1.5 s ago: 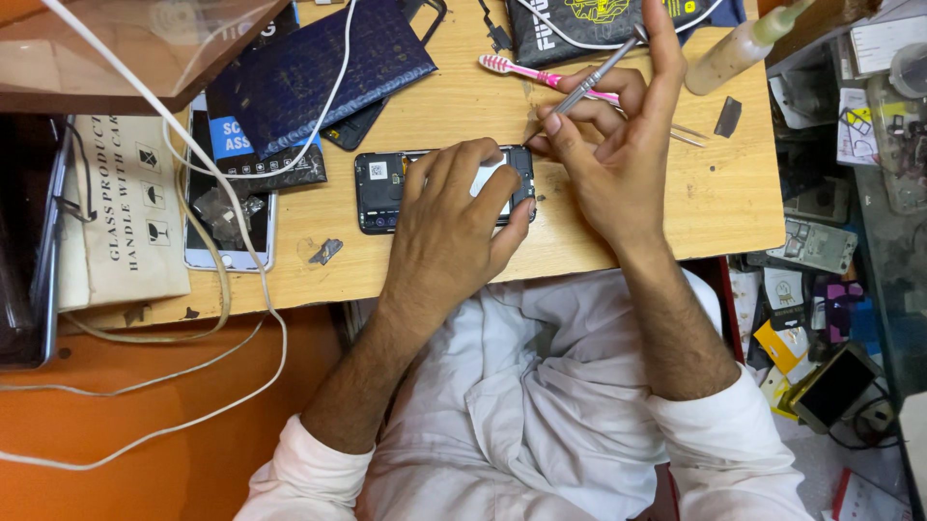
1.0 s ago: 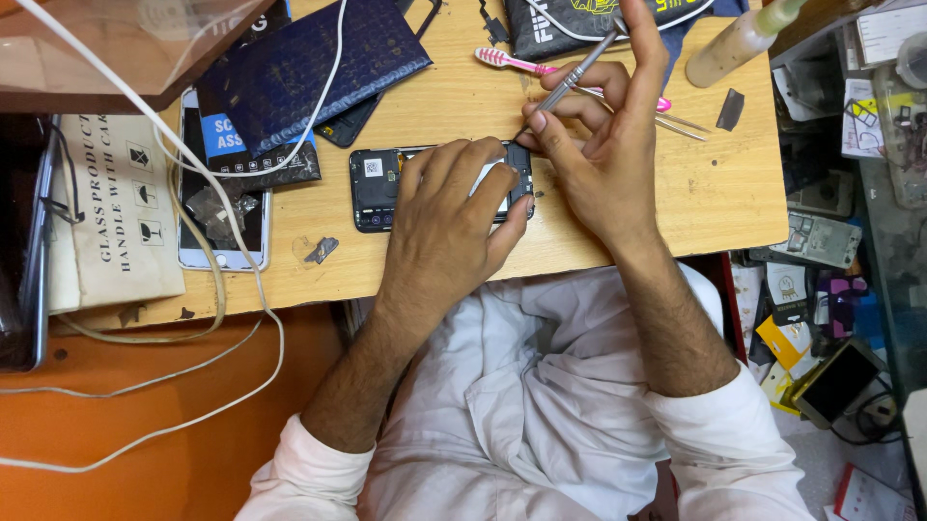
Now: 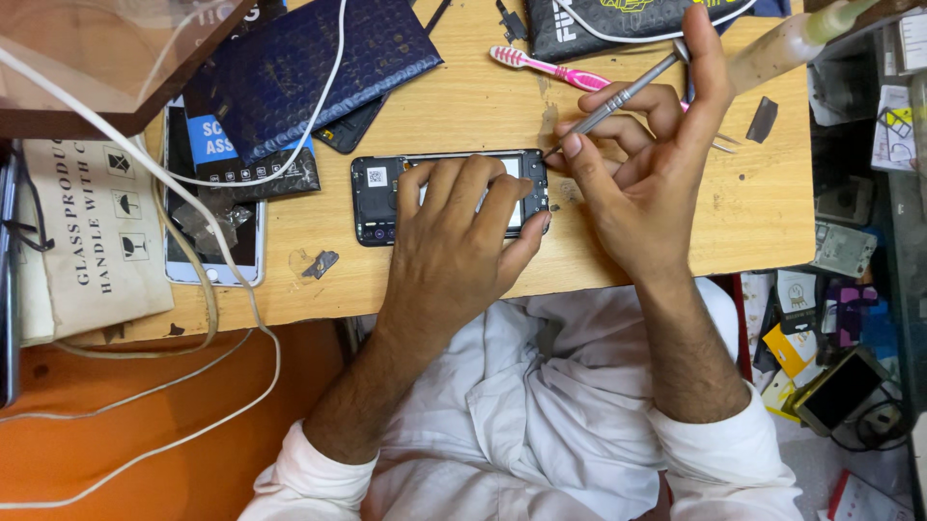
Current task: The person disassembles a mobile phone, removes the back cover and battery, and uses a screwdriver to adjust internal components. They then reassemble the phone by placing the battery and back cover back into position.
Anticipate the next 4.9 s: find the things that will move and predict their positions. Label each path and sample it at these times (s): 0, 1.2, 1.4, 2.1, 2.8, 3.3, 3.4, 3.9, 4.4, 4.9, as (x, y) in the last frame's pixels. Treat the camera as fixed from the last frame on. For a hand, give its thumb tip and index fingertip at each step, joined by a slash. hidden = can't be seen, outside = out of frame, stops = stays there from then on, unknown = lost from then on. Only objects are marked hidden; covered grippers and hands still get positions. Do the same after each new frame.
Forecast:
silver precision screwdriver: (614, 103) (621, 113) (614, 110) (624, 122) (655, 130) (602, 105) (601, 104) (563, 111) (593, 90) (599, 87)
opened black smartphone: (449, 197) (450, 202) (451, 202) (450, 205) (450, 202) (448, 199) (447, 199) (448, 209) (458, 195) (460, 178)
left hand: (542, 223)/(520, 193) (547, 228)/(523, 189) (545, 227)/(523, 191) (544, 226)/(527, 191) (541, 223)/(537, 183) (534, 225)/(533, 176) (535, 224)/(533, 177) (541, 232)/(537, 193) (558, 227)/(547, 171) (558, 220)/(545, 142)
right hand: (570, 134)/(710, 25) (577, 143)/(718, 37) (569, 141)/(705, 35) (589, 147)/(717, 44) (612, 158)/(738, 74) (564, 138)/(671, 49) (564, 138)/(669, 50) (545, 130)/(569, 64) (570, 98)/(599, 23) (570, 110)/(626, 22)

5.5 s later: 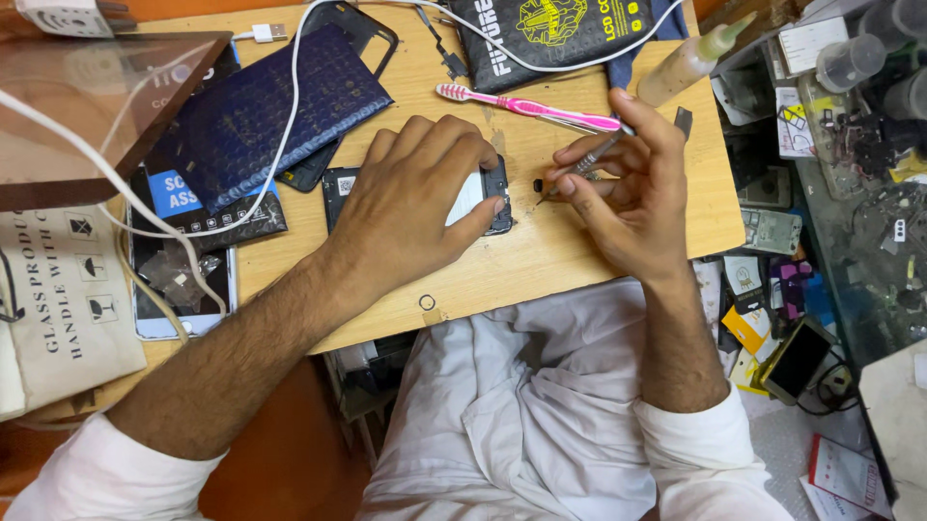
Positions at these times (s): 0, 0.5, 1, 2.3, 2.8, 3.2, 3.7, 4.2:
silver precision screwdriver: (587, 161) (595, 153) (599, 161) (539, 191) (516, 197) (517, 183) (519, 165) (527, 176)
opened black smartphone: (417, 200) (402, 197) (409, 197) (416, 197) (404, 204) (448, 208) stops
left hand: (491, 211)/(484, 167) (509, 227)/(498, 200) (506, 206)/(488, 195) (495, 253)/(485, 212) (468, 233)/(475, 193) (246, 118)/(224, 86) (377, 6)/(373, 6) (385, 28)/(369, 19)
right hand: (567, 178)/(626, 104) (565, 166)/(674, 81) (565, 175)/(680, 109) (522, 210)/(559, 143) (487, 214)/(510, 161) (372, 212)/(358, 130) (501, 190)/(508, 118) (498, 200)/(518, 126)

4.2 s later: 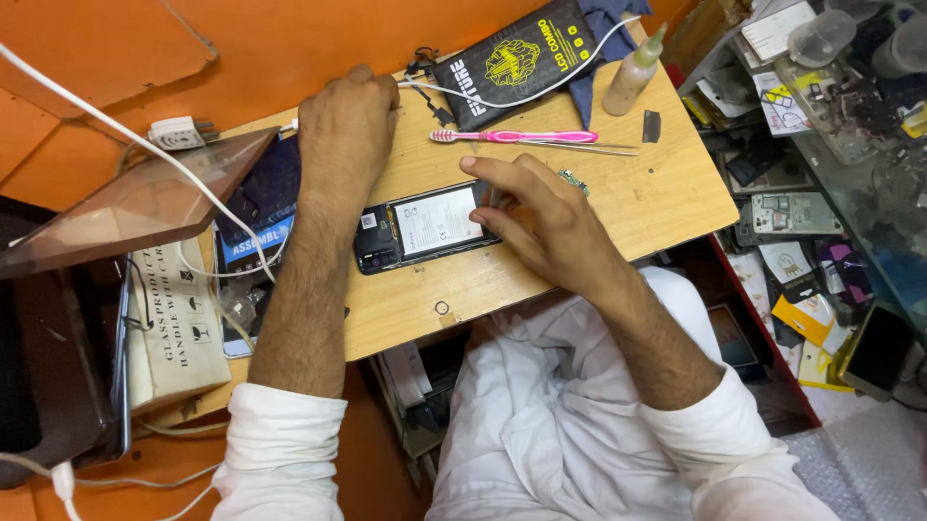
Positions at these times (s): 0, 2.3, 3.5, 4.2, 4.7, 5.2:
silver precision screwdriver: (494, 195) (536, 137) (493, 181) (485, 190) (479, 186) (469, 184)
opened black smartphone: (430, 224) (470, 207) (395, 212) (382, 213) stops
left hand: (395, 112)/(384, 108) (496, 184)/(493, 164) (458, 220)/(441, 194) (390, 113)/(370, 104) (370, 90)/(356, 87) (367, 81)/(358, 86)
right hand: (480, 218)/(474, 159) (530, 158)/(567, 97) (488, 205)/(503, 132) (473, 204)/(470, 153) (461, 200)/(464, 147) (458, 203)/(452, 151)

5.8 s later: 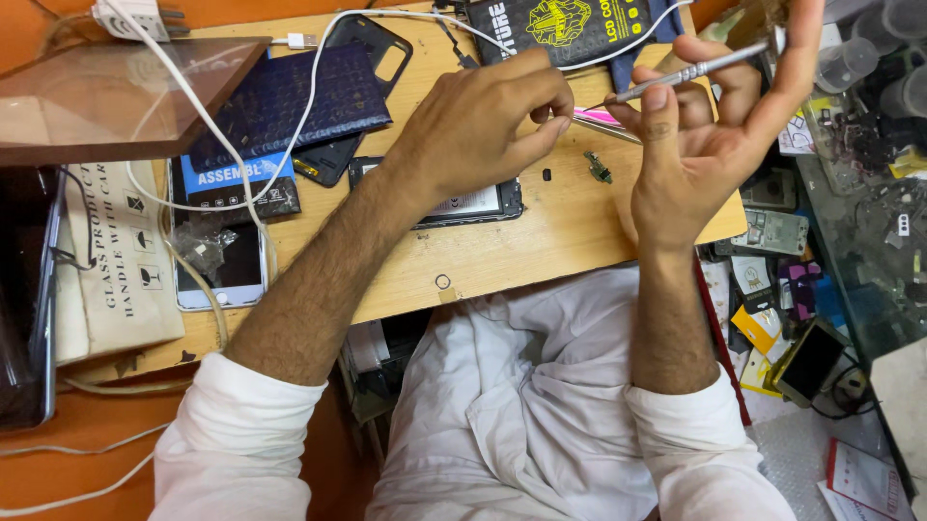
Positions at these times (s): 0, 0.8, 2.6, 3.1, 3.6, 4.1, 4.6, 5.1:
silver precision screwdriver: (691, 72) (647, 95) (542, 139) (535, 125) (536, 136) (686, 94) (670, 98) (669, 98)
left hand: (563, 126)/(549, 111) (560, 137)/(540, 123) (495, 165)/(506, 138) (425, 41)/(414, 28) (429, 43)/(416, 50) (582, 136)/(556, 116) stops
right hand: (652, 104)/(792, 44) (613, 106)/(748, 55) (535, 154)/(561, 97) (525, 134)/(538, 64) (521, 163)/(545, 89) (632, 120)/(791, 79) (625, 117)/(779, 79) (627, 118)/(779, 81)

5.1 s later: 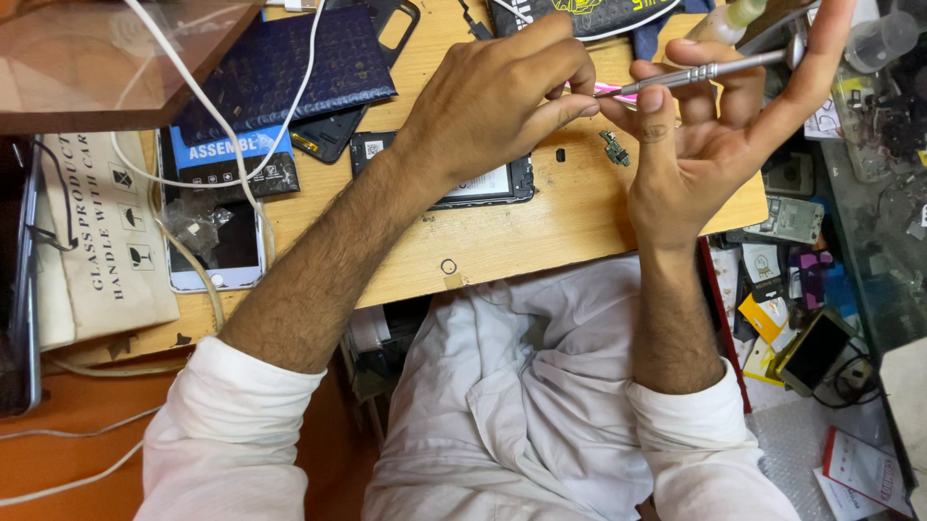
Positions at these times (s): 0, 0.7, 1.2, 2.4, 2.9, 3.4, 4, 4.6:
silver precision screwdriver: (698, 72) (681, 79) (656, 84) (613, 99) (597, 102) (617, 91) (613, 92) (698, 78)
left hand: (596, 111)/(569, 88) (577, 121)/(554, 96) (569, 129)/(544, 108) (527, 143)/(517, 135) (541, 152)/(522, 135) (546, 150)/(522, 129) (546, 145)/(526, 129) (583, 96)/(565, 86)
right hand: (651, 95)/(821, 55) (633, 107)/(793, 61) (611, 107)/(761, 46) (574, 122)/(703, 48) (566, 121)/(682, 30) (580, 121)/(709, 40) (576, 119)/(701, 39) (651, 111)/(820, 66)

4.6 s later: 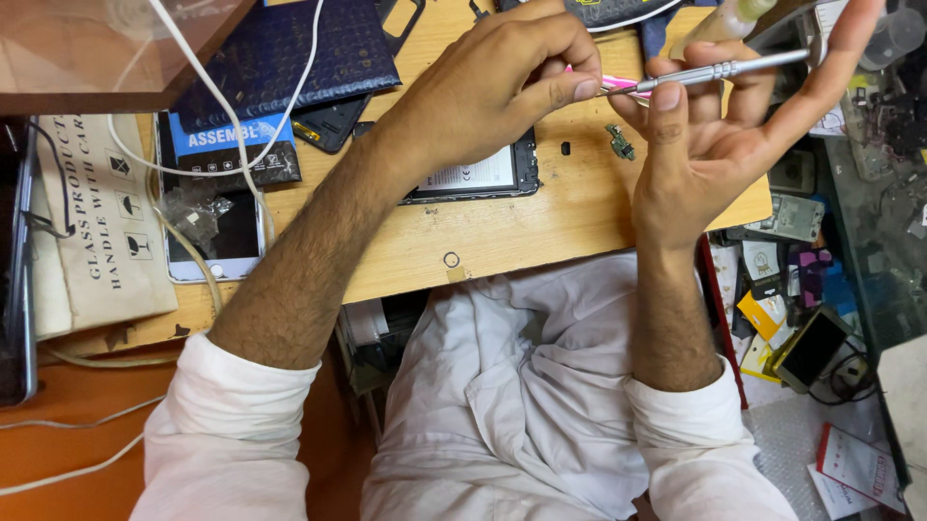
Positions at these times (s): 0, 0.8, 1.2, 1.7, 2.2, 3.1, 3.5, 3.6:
silver precision screwdriver: (713, 71) (701, 82) (710, 85) (723, 89) (720, 98) (726, 98) (716, 103) (715, 104)
left hand: (595, 87)/(576, 77) (602, 95)/(592, 77) (606, 89)/(592, 71) (594, 112)/(582, 85) (601, 115)/(590, 86) (608, 123)/(591, 90) stops
right hand: (662, 104)/(838, 59) (689, 76)/(737, 52) (690, 95)/(661, 90) (687, 105)/(837, 86) (667, 109)/(851, 103) (675, 98)/(880, 92) (663, 107)/(859, 102) (661, 110)/(856, 105)

